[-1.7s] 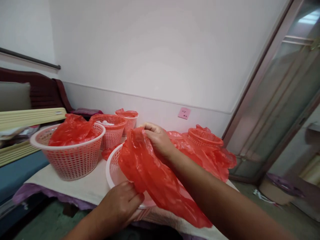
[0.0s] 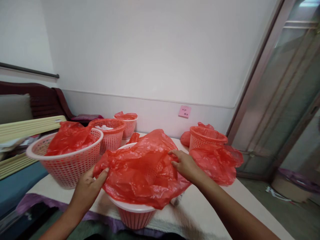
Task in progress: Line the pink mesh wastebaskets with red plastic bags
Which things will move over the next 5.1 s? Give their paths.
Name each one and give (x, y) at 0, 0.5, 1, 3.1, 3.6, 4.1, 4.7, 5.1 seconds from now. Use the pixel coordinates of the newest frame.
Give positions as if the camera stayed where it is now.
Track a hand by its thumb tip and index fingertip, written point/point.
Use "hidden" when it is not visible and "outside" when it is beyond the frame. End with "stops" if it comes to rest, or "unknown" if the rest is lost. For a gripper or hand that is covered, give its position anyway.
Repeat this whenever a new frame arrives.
red plastic bag: (142, 175) (139, 177) (146, 183) (155, 192) (158, 185) (158, 191) (155, 194) (153, 200)
pale pink mesh wastebasket: (137, 200) (137, 201) (137, 198) (154, 198) (156, 198) (157, 197) (155, 202) (156, 203)
left hand: (109, 166)/(111, 162) (113, 174)/(113, 166) (118, 193)/(123, 180) (149, 211)/(145, 213) unknown
right hand: (174, 162)/(167, 154) (165, 154)/(159, 154) (168, 160)/(165, 151) (182, 160)/(177, 156) (183, 161)/(179, 158) (184, 162)/(180, 158) (183, 163)/(178, 158) (181, 163)/(175, 158)

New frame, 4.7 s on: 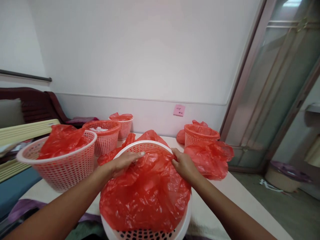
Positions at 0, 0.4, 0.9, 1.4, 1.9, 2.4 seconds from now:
left hand: (146, 153)/(145, 162) (148, 153)/(145, 158) (140, 141)/(133, 146) (142, 138)/(136, 144) (141, 136)/(139, 144) (141, 136)/(139, 143)
right hand: (174, 159)/(169, 155) (172, 159)/(166, 155) (170, 157)/(165, 148) (172, 156)/(173, 159) (173, 162)/(174, 164) (173, 152)/(173, 160)

